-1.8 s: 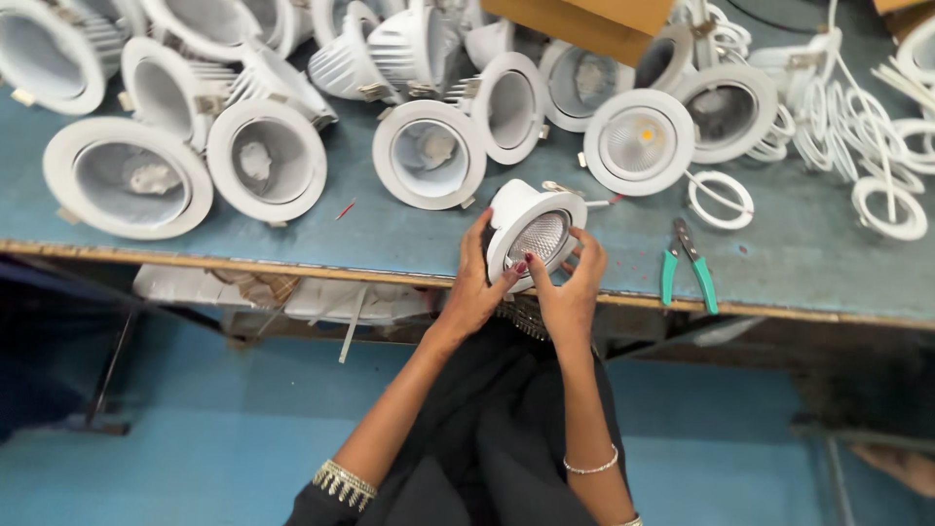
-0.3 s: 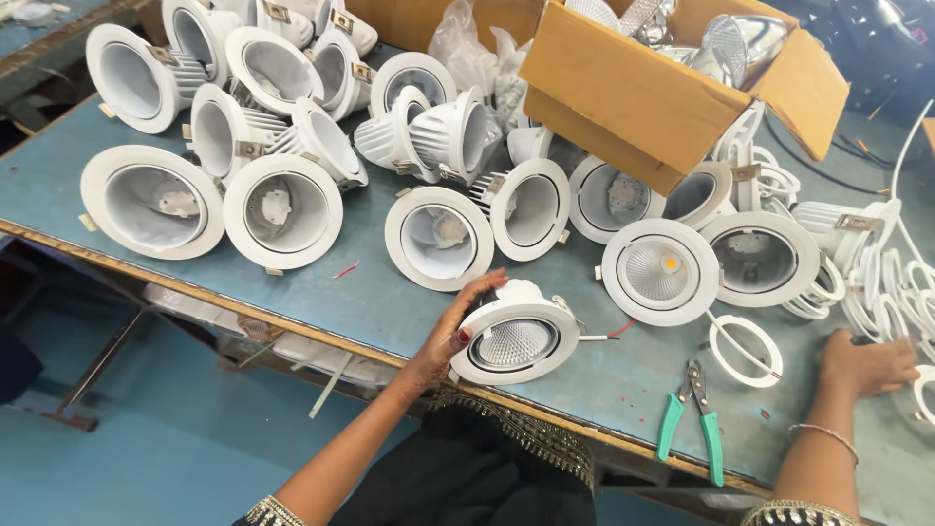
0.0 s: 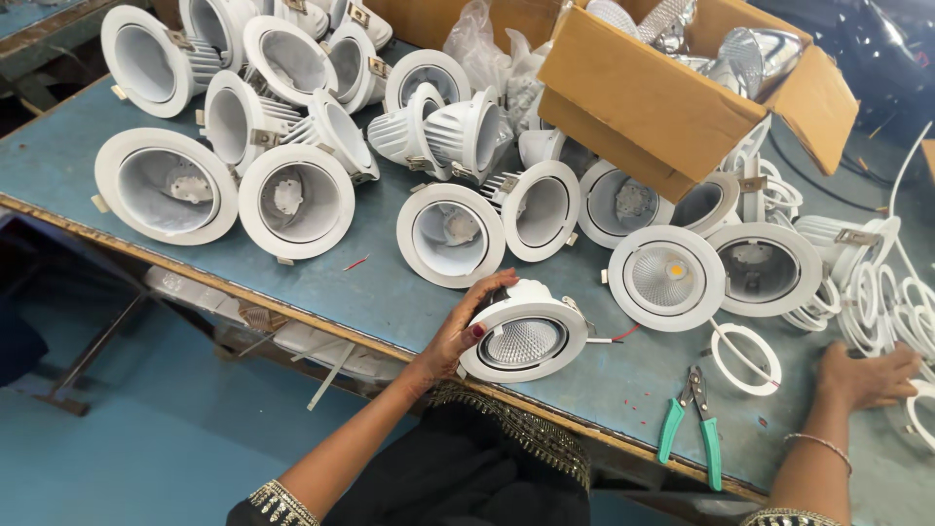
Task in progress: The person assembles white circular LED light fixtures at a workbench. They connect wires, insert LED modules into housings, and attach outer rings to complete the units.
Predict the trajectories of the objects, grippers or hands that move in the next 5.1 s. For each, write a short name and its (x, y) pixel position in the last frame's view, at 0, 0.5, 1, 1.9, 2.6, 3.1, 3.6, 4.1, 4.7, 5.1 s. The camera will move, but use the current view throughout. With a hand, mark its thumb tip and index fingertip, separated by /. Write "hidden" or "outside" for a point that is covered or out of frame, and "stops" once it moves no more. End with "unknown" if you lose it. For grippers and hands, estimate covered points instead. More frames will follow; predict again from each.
white LED downlight with faceted reflector: (522, 335) (522, 334) (511, 346) (504, 348) (506, 348) (511, 348) (538, 347) (566, 337) (564, 341) (561, 343)
white plastic retaining ring: hidden hidden hidden (849, 418) (811, 436) (765, 444) (571, 394) (606, 387) (586, 363) (582, 357)
left hand: (476, 331)/(512, 278) (485, 330)/(516, 280) (467, 336)/(498, 283) (461, 342)/(493, 288) (464, 340)/(495, 288) (480, 341)/(471, 322) (570, 319)/(568, 306) (625, 319)/(613, 305) stops
right hand: (842, 343)/(900, 343) (836, 335)/(871, 328) (855, 337)/(861, 361) (912, 434)/(878, 414) (779, 468)/(819, 402) (716, 466)/(799, 413) (516, 425)/(617, 357) (557, 404)/(651, 360) (537, 375)/(629, 340) (532, 364)/(624, 336)

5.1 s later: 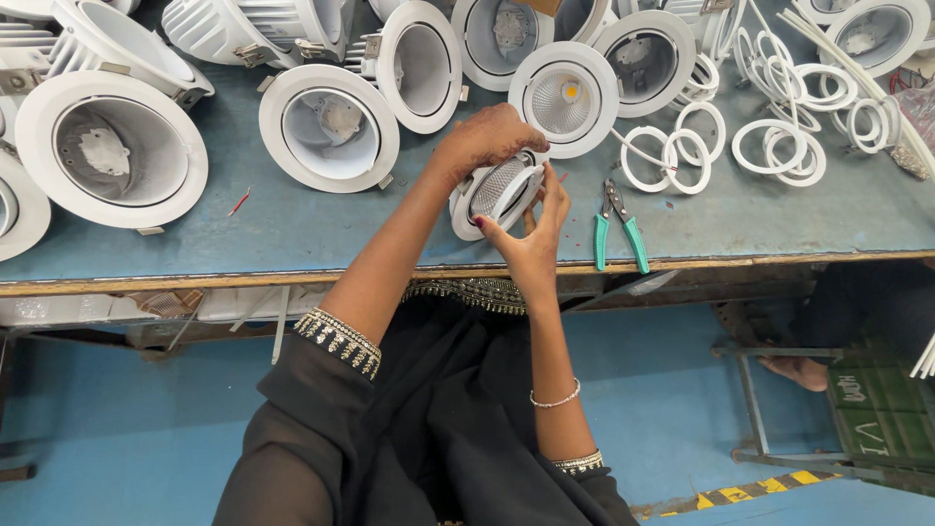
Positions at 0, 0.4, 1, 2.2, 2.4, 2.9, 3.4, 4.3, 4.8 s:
white plastic retaining ring: (517, 197) (511, 197) (507, 192) (502, 190) (499, 190) stops
left hand: (545, 150)/(528, 143) (545, 149)/(530, 141) (544, 149)/(529, 147) (540, 150)/(528, 150) (536, 150)/(524, 155) (534, 143)/(516, 148) (537, 138)/(535, 146) (518, 140)/(520, 143) (518, 150)/(527, 143)
right hand: (475, 221)/(548, 163) (469, 216)/(544, 158) (466, 209)/(545, 158) (470, 219)/(539, 159) (466, 218)/(536, 160) (460, 209)/(528, 159) (473, 196)/(543, 138) (460, 206)/(552, 137) (457, 200)/(551, 140)

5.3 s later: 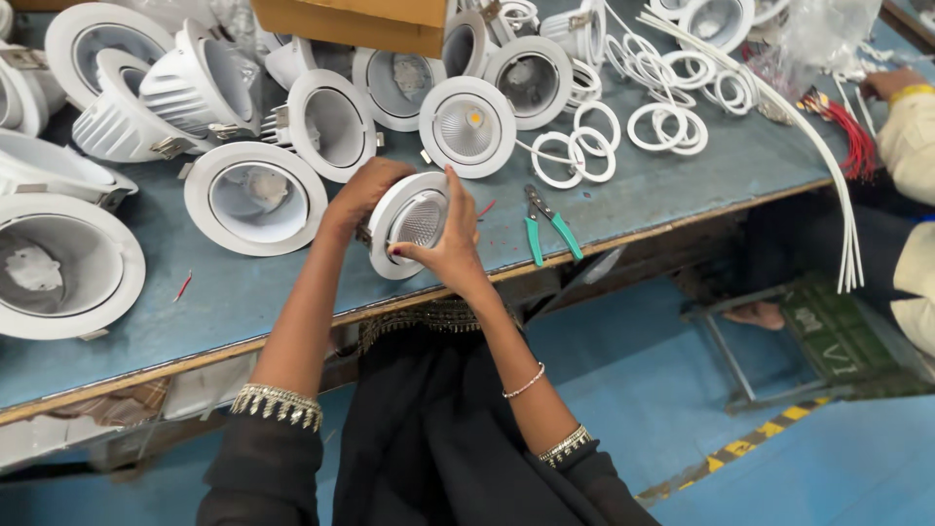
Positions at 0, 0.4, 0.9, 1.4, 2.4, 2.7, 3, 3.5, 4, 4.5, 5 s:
white LED downlight with faceted reflector: (408, 222) (393, 237) (390, 231) (401, 223) (407, 215) (408, 214) (411, 204) (421, 234) stops
white plastic retaining ring: (418, 222) (406, 230) (406, 214) (413, 215) (420, 207) (417, 204) (422, 200) (432, 231) (436, 231) (436, 229) (433, 236)
left hand: (423, 181)/(429, 175) (405, 185)/(413, 169) (396, 237)/(408, 192) (401, 222)/(416, 182) (424, 205)/(423, 176) (431, 201)/(423, 175) (408, 137)/(413, 165) (418, 170)/(413, 205) (411, 173)/(407, 212) (411, 172)/(412, 209) (406, 170)/(420, 204)
right hand: (390, 254)/(454, 169) (383, 262)/(428, 173) (394, 240)/(423, 177) (385, 264)/(447, 167) (383, 258)/(443, 160) (385, 253)/(441, 152) (396, 244)/(453, 149) (414, 276)/(454, 174) (417, 275)/(457, 179) (416, 271)/(448, 175) (411, 272)/(458, 176)

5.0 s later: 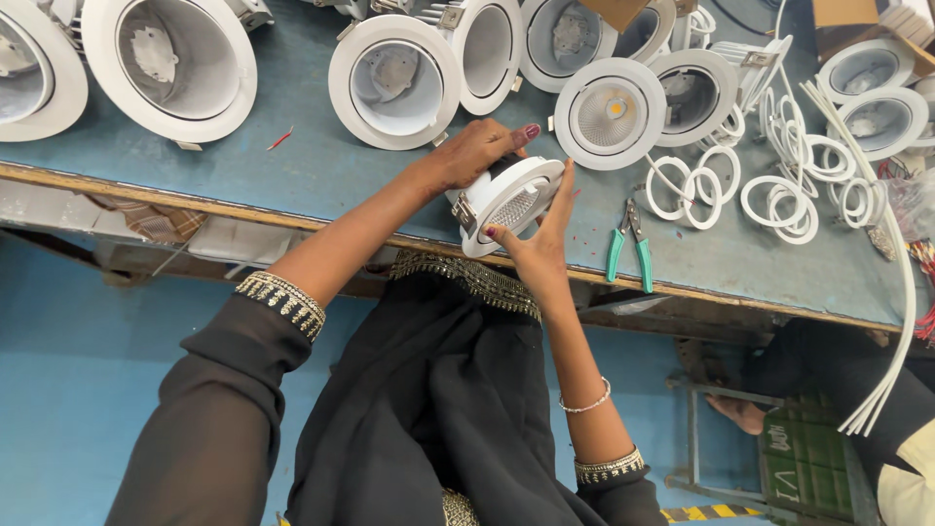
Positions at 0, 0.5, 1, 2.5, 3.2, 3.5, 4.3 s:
white LED downlight with faceted reflector: (508, 203) (499, 205) (488, 209) (504, 179) (509, 196) (501, 190) (484, 188)
white plastic retaining ring: (520, 207) (507, 210) (498, 217) (507, 183) (512, 203) (503, 195) (487, 191)
left hand: (531, 132)/(519, 170) (470, 204)/(471, 158) (484, 251)/(466, 160) (489, 196)/(468, 141) (475, 203)/(453, 160) (477, 197)/(453, 160) (475, 192)/(458, 148)
right hand: (483, 230)/(572, 162) (536, 206)/(547, 183) (526, 201)/(513, 198) (542, 194)/(533, 185) (567, 217)/(553, 196) (556, 206)/(541, 180) (537, 210)/(522, 179)

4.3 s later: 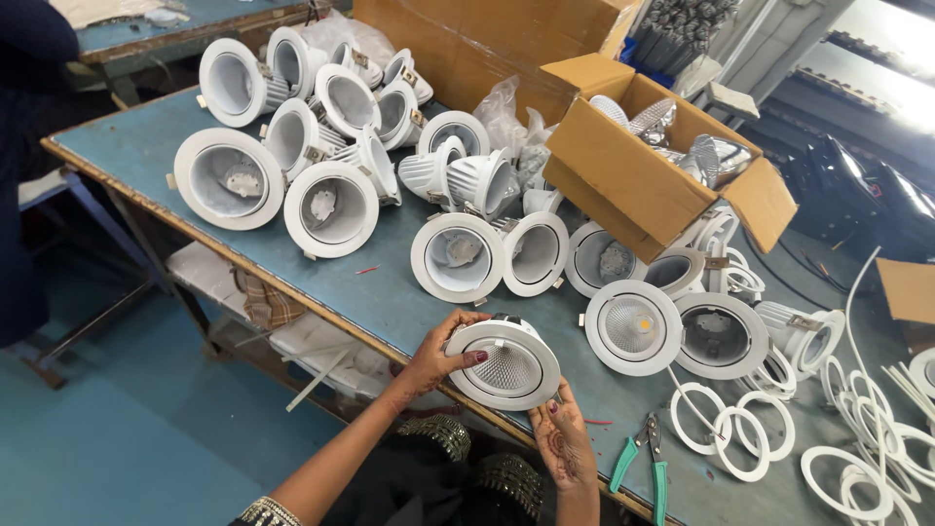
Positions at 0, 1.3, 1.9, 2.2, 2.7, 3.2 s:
left hand: (486, 358)/(487, 320) (486, 363)/(475, 338) (485, 363)/(476, 337) (483, 363)/(482, 333) (487, 354)/(482, 327) (491, 343)/(482, 316)
right hand: (549, 400)/(547, 369) (555, 407)/(553, 372) (553, 406)/(551, 371) (551, 408)/(549, 373) (548, 411)/(552, 378) (531, 391)/(545, 373)

